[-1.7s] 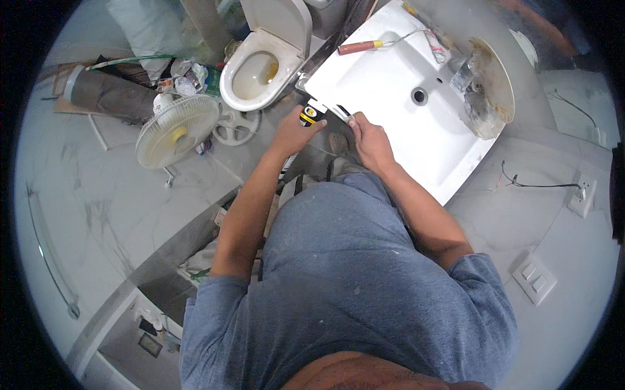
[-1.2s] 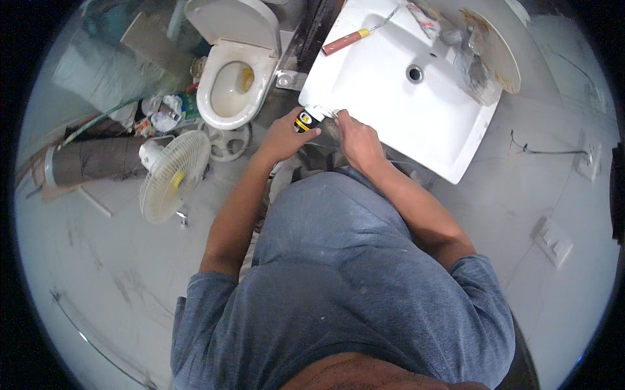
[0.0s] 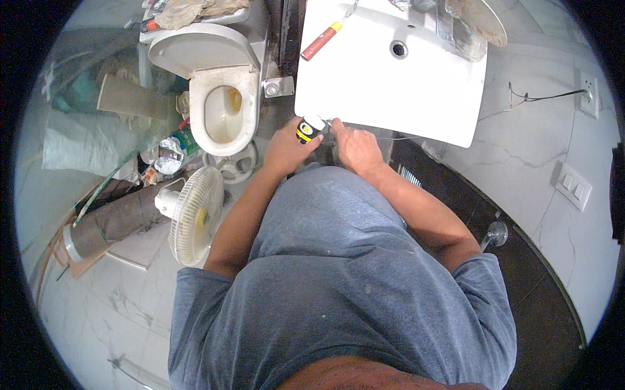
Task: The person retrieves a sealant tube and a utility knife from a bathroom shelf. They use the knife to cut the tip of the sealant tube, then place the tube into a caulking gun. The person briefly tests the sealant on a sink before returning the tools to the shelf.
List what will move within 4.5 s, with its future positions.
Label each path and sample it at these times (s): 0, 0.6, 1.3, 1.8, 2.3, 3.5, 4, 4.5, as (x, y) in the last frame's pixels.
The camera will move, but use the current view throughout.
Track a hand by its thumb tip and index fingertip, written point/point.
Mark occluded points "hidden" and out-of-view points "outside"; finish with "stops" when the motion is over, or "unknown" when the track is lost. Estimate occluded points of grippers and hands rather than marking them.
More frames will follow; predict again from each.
white sealant tube with black and yellow label: (306, 133) (307, 132) (307, 132) (306, 133) (307, 130) (303, 152) (309, 145) (306, 151)
left hand: (320, 138)/(304, 121) (318, 140)/(301, 123) (317, 140)/(302, 123) (315, 140)/(301, 122) (321, 138)/(303, 125) (326, 134)/(321, 132) (320, 128)/(308, 124) (319, 123)/(316, 129)

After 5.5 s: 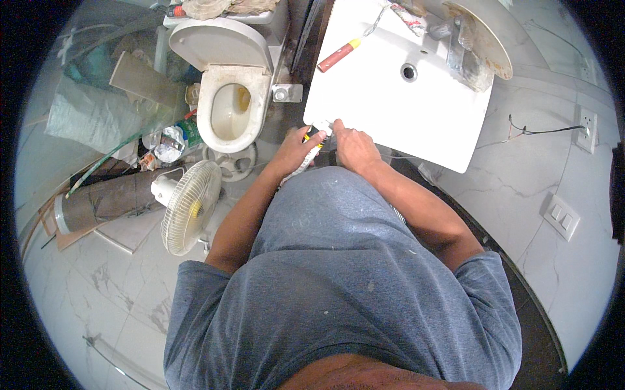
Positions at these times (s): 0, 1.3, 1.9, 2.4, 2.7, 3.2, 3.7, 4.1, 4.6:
white sealant tube with black and yellow label: (306, 158) (308, 158) (307, 156) (305, 157) (301, 160) (296, 158) (294, 160) (288, 162) (298, 155)
small utility knife with black blade: (331, 126) (336, 128) (333, 124) (330, 122) (328, 120) (329, 125) (330, 127) (364, 123) (383, 69)
left hand: (323, 133)/(321, 139) (325, 128)/(321, 141) (325, 130)/(320, 142) (325, 128)/(320, 141) (322, 127)/(320, 141) (309, 118)/(315, 138) (310, 122)/(316, 140) (313, 154)/(306, 146) (325, 166)/(311, 154)
right hand: (343, 138)/(343, 131) (346, 140)/(347, 135) (345, 137)/(345, 130) (341, 136)/(341, 128) (339, 134)/(339, 127) (340, 135)/(342, 132) (337, 137)/(341, 135) (370, 131)/(372, 132) (375, 83)/(377, 73)

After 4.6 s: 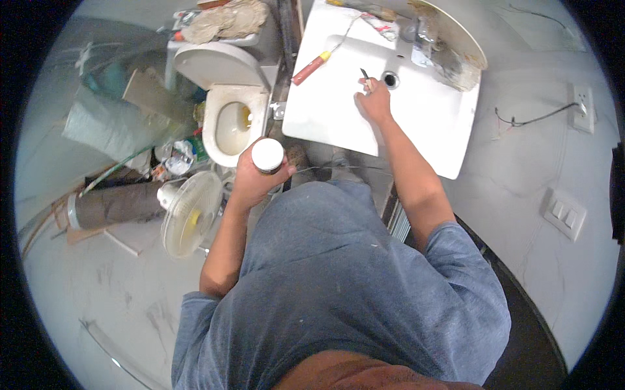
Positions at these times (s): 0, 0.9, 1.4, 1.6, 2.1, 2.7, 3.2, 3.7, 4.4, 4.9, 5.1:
white sealant tube with black and yellow label: (268, 159) (250, 247) (260, 295) (280, 315) (318, 308) (288, 294) (323, 341) (345, 357) (339, 374) (297, 388) (296, 387)
small utility knife with black blade: (367, 80) (367, 98) (283, 200) (279, 232) (231, 216) (290, 164) (269, 315) (273, 379) outside outside outside
white plastic nozzle: hidden hidden hidden hidden hidden hidden (301, 387) (301, 387) outside outside outside
left hand: (293, 169)/(280, 158) (265, 235)/(248, 233) (263, 285)/(256, 287) (274, 306)/(272, 309) (309, 298)/(305, 304) (293, 288)/(280, 292) (313, 340)/(310, 342) (333, 359)/(337, 358) (325, 375)/(329, 375) outside/(283, 386) outside/(279, 385)
right hand: (360, 95)/(362, 85) (354, 105)/(356, 98) (289, 204)/(289, 196) (293, 228)/(288, 221) (244, 216)/(225, 213) (290, 160)/(287, 158) (263, 309)/(262, 308) (264, 377)/(264, 378) outside outside outside

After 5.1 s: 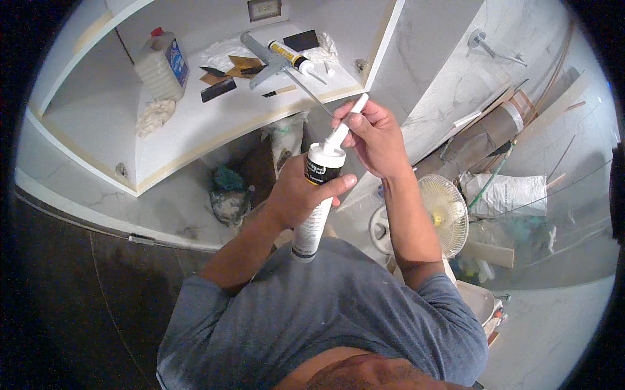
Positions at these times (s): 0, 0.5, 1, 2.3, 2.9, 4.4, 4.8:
white sealant tube with black and yellow label: (315, 203) (313, 213) (314, 220) (308, 185) (318, 211) (311, 189) (311, 191)
white plastic nozzle: (347, 121) (327, 127) (329, 135) (272, 112) (280, 127) (272, 127) (271, 134)
left hand: (351, 181)/(341, 180) (346, 183)/(337, 188) (344, 192)/(337, 194) (305, 160)/(305, 150) (279, 118)/(296, 121) (273, 120)/(289, 120) (274, 127)/(289, 125)
right hand: (349, 115)/(337, 113) (332, 133)/(310, 113) (335, 143)/(310, 120) (317, 215)/(305, 174) (332, 259)/(312, 230) (315, 234)/(320, 208) (317, 239)/(321, 217)

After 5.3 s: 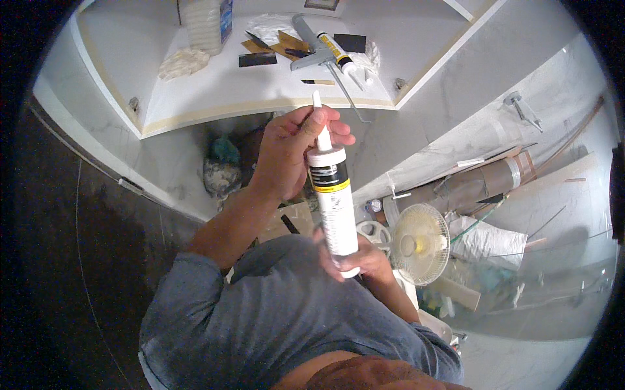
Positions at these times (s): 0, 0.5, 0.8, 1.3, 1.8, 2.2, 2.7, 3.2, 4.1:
white sealant tube with black and yellow label: (335, 210) (325, 194) (333, 219) (346, 194) (343, 207) (351, 194) (341, 215) (255, 187) (204, 186)
white plastic nozzle: (320, 120) (321, 127) (328, 136) (316, 139) (333, 132) (330, 142) (338, 153) (245, 102) (187, 107)
gray caulking gun: (317, 53) (317, 53) (317, 53) (317, 53) (317, 53) (317, 53) (317, 53) (317, 53) (319, 37)
left hand: (322, 111)/(338, 119) (321, 119)/(335, 122) (326, 125)/(343, 132) (351, 141)/(336, 127) (372, 133)/(357, 117) (350, 131)/(351, 160) (362, 144)/(349, 179) (241, 159)/(258, 154) (184, 158)/(207, 155)
right hand: (338, 261)/(319, 236) (316, 239)/(324, 215) (328, 267)/(319, 251) (344, 216)/(364, 203) (323, 242)/(338, 218) (340, 214)/(361, 203) (323, 250)/(328, 230) (327, 137)/(327, 129) (317, 51)/(327, 44)

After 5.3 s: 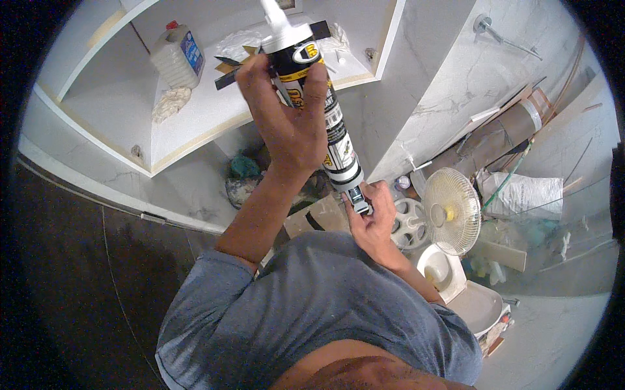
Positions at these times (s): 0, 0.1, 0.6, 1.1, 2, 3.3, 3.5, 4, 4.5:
white sealant tube with black and yellow label: (320, 112) (319, 113) (308, 126) (313, 130) (239, 90) (224, 94) (226, 93) (238, 94) (242, 99)
white plastic nozzle: (273, 13) (271, 13) (254, 38) (260, 39) (165, 75) (150, 71) (149, 68) (159, 66) (153, 66)
gray caulking gun: (356, 198) (355, 198) (346, 205) (349, 198) (305, 118) (281, 126) (290, 131) (305, 136) (321, 142)
left hand: (322, 72)/(277, 53) (324, 73)/(260, 47) (267, 82)/(300, 63) (303, 97)/(315, 77) (189, 68)/(220, 67) (184, 71)/(213, 67) (185, 72)/(213, 68) (207, 69)/(232, 73) (207, 70)/(229, 74)
right hand: (348, 200)/(361, 189) (345, 200)/(359, 189) (345, 201)/(359, 193) (347, 206)/(360, 187) (478, 188)/(477, 171) (452, 199)/(427, 183) (434, 193)/(423, 204) (430, 193)/(422, 209) (430, 198)/(421, 211)

